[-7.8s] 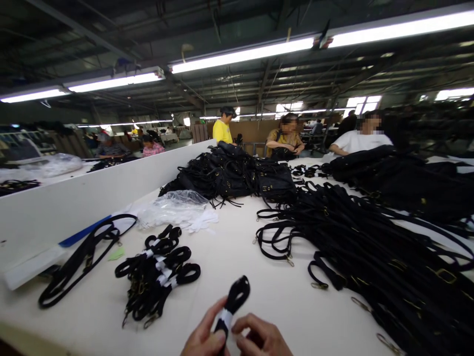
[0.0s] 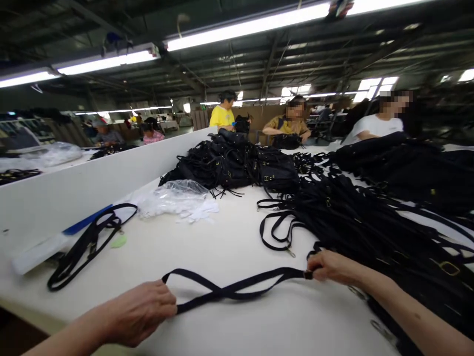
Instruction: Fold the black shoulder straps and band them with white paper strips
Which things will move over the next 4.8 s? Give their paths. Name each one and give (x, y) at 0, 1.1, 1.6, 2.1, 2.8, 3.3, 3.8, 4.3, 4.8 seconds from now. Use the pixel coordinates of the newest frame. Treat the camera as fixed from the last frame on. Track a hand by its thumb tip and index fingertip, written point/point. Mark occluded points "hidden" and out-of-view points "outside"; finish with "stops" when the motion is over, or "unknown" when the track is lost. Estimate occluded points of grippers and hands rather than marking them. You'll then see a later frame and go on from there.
black shoulder strap with metal clasps: (231, 290) (231, 282) (226, 297) (232, 291) (225, 295) (234, 287) (242, 284) (264, 289) (259, 330)
left hand: (159, 314)/(168, 320) (167, 283)/(164, 281) (152, 322)/(161, 319) (187, 321)/(192, 283) (142, 313)/(147, 303) unknown
right hand: (318, 275)/(312, 279) (314, 281)/(309, 281) (315, 279)/(307, 279) (308, 278)/(302, 275) (307, 275)/(303, 275) (313, 282)/(307, 281) (311, 291)/(303, 283) (383, 317)/(379, 312) (360, 298)/(351, 298)

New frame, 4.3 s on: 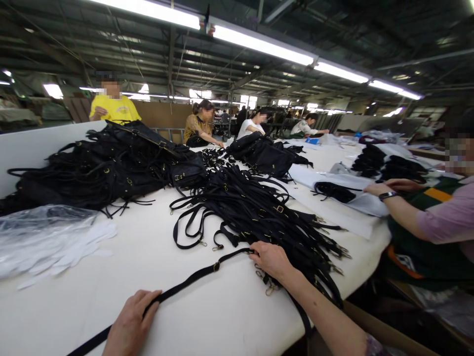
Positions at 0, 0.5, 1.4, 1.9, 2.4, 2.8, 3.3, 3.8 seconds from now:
black shoulder strap with metal clasps: (174, 291) (167, 341) (113, 354) outside (105, 347) outside (93, 355) (97, 355)
left hand: (157, 301)/(161, 293) (164, 342)/(172, 338) (165, 337)/(173, 335) (149, 337)/(157, 317) (97, 329)/(118, 311) outside outside outside/(71, 342)
right hand: (254, 254)/(253, 252) (242, 250)/(239, 252) (170, 295)/(157, 276) (155, 340)/(141, 310) (163, 330)/(147, 330) (165, 322)/(157, 323) (170, 313)/(164, 313) (172, 308)/(168, 311)

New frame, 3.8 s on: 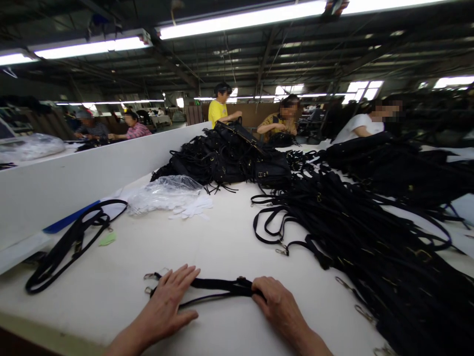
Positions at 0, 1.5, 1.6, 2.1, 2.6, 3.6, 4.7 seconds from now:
black shoulder strap with metal clasps: (207, 290) (218, 292) (219, 290) (208, 297) (185, 295) (188, 294) hidden
left hand: (189, 308)/(196, 270) (217, 288)/(219, 291) (217, 287)/(220, 289) (184, 283)/(191, 279) (182, 284)/(190, 283) (179, 307)/(185, 283) unknown
right hand: (258, 295)/(254, 295) (237, 298)/(229, 310) (238, 306)/(235, 316) (225, 305)/(228, 310) (193, 291)/(193, 288) (205, 295)/(205, 292) unknown

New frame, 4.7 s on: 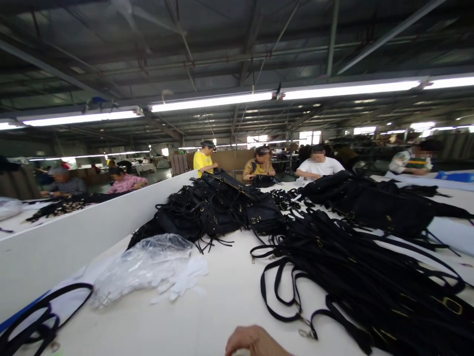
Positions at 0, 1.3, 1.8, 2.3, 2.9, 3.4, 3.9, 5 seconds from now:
white paper strip: hidden (239, 325) (223, 341) outside outside outside outside outside

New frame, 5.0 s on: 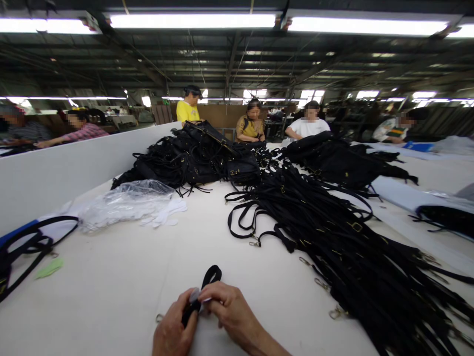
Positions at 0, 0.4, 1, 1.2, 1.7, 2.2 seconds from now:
black shoulder strap with metal clasps: (199, 300) (198, 300) (198, 301) (197, 302) (194, 306) (192, 310)
right hand: (206, 303)/(197, 302) (203, 303)/(198, 276) (203, 304)/(198, 273) (202, 303)/(196, 273) (202, 297)/(191, 273) (199, 299)/(191, 300)

